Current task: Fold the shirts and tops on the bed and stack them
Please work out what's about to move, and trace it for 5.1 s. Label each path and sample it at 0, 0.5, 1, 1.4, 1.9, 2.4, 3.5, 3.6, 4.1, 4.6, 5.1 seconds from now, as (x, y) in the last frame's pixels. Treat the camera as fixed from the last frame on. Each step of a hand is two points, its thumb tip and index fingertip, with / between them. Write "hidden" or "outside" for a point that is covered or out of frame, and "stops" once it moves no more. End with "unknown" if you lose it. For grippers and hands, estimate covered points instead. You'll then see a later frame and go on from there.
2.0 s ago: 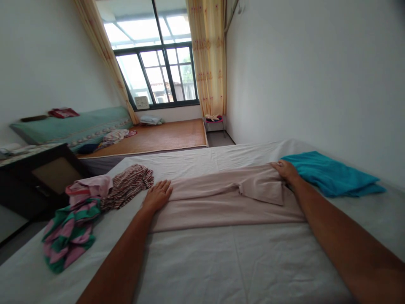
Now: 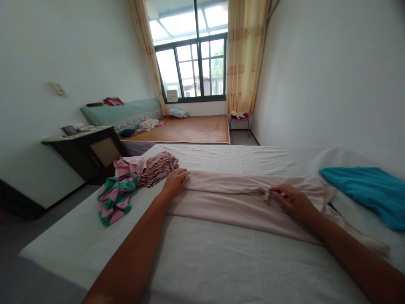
left hand: (186, 176)/(190, 172) (183, 174)/(188, 170) (187, 173)/(187, 168) (176, 170)/(177, 169) (183, 174)/(184, 174) (177, 175)/(179, 174) (272, 213)/(282, 201) (270, 210)/(277, 205) (273, 212)/(280, 204) stops
right hand: (273, 196)/(267, 193) (268, 202)/(261, 196) (267, 202)/(260, 196) (267, 202)/(260, 196) (268, 202)/(260, 196) (268, 202)/(261, 196) (295, 204)/(299, 212) (303, 209)/(310, 219) (290, 186)/(283, 182) (301, 188)/(299, 179) (284, 193)/(277, 184)

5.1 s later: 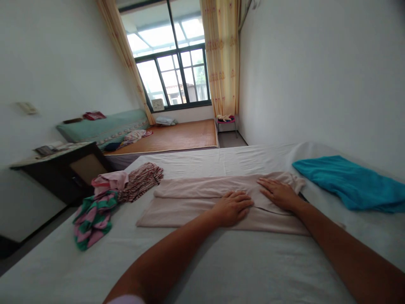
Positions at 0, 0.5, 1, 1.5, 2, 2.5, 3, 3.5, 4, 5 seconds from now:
pale pink T-shirt: (233, 203) (233, 203) (240, 203) (248, 202) (249, 202) (249, 202) (249, 202) (250, 201) (254, 201) (249, 203)
left hand: (249, 212)/(256, 204) (173, 193)/(173, 187) unknown
right hand: (261, 190)/(256, 183) (265, 190)/(260, 183) (266, 191)/(260, 184) (266, 191)/(260, 184) (265, 191)/(260, 184) (264, 191)/(260, 184) (276, 179)/(269, 175) (277, 180)/(269, 179) (244, 182)/(240, 181) (234, 173)/(232, 173)

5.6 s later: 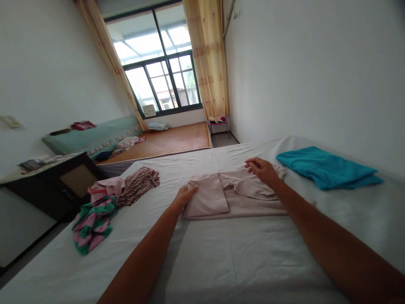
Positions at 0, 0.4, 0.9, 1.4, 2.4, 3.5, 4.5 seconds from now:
pale pink T-shirt: (239, 193) (203, 195) (229, 196) (229, 194) (232, 196) (222, 197) (218, 193)
left hand: (199, 186)/(198, 189) (164, 181)/(163, 182) (233, 178)/(234, 176) (224, 198)/(227, 188) (228, 219)/(233, 203) stops
right hand: (249, 165)/(245, 165) (265, 161)/(262, 160) (255, 170)/(251, 170) (246, 175)/(244, 177) (236, 169)/(235, 170) (200, 172)/(201, 172) (232, 177)/(229, 173)

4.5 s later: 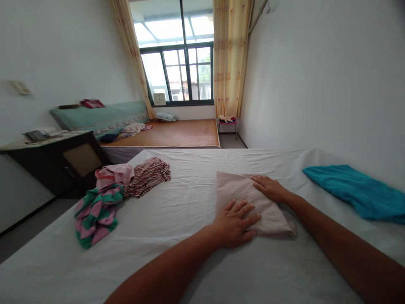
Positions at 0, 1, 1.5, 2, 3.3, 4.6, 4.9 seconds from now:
left hand: (257, 236)/(261, 218) (232, 194)/(230, 184) (227, 190)/(228, 183) (226, 189)/(228, 183) (233, 196)/(230, 186) (237, 193)/(239, 186) (232, 192)/(232, 184)
right hand: (254, 185)/(249, 179) (254, 189)/(249, 181) (248, 235)/(230, 223) (245, 200)/(237, 192) (251, 189)/(246, 183) (259, 184)/(269, 165) (261, 188)/(256, 178)

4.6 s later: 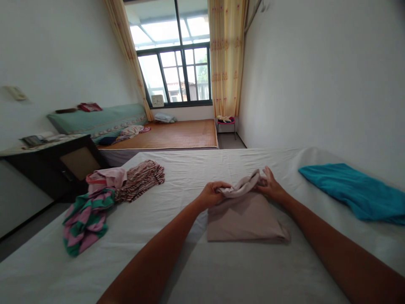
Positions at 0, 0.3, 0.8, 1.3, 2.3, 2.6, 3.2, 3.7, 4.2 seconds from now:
pale pink T-shirt: (244, 209) (243, 207) (241, 208) (241, 206) (271, 203) (283, 201) (352, 186) stops
left hand: (229, 196)/(231, 189) (223, 195)/(224, 187) (212, 188)/(213, 180) (211, 187)/(214, 182) (213, 190)/(215, 185) (213, 190)/(215, 185) (213, 189)/(215, 184) (213, 195)/(217, 190) (149, 183)/(148, 175)
right hand: (252, 185)/(264, 166) (253, 190)/(250, 180) (253, 191)/(247, 188) (251, 190)/(246, 188) (278, 183)/(273, 178) (292, 178)/(285, 173) (369, 162)/(368, 154) (312, 184)/(308, 178) (231, 213)/(218, 205)

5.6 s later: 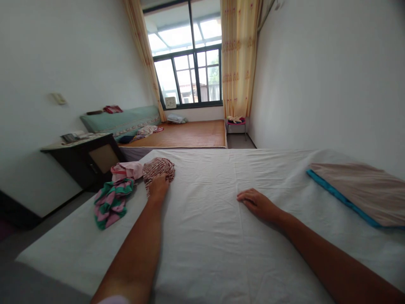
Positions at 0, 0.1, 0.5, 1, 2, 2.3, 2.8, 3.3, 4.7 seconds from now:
maroon and white striped top: (159, 173) (159, 174) (166, 175) (206, 186) (229, 195) (229, 193) (226, 188) (231, 185) (229, 191)
left hand: (169, 179)/(168, 176) (168, 179)/(168, 178) (187, 177)/(189, 176) (234, 192)/(235, 192) (209, 173)/(209, 172) (217, 207)/(223, 194) (207, 182)/(208, 184) (198, 165)/(201, 166) (186, 173)/(189, 175)
right hand: (244, 202)/(237, 202) (244, 202)/(236, 202) (244, 201)/(237, 201) (240, 203)/(235, 189) (265, 173)/(265, 167) (249, 203)/(244, 197) (263, 189)/(257, 186) (270, 171)/(273, 170) (278, 176)/(277, 183)

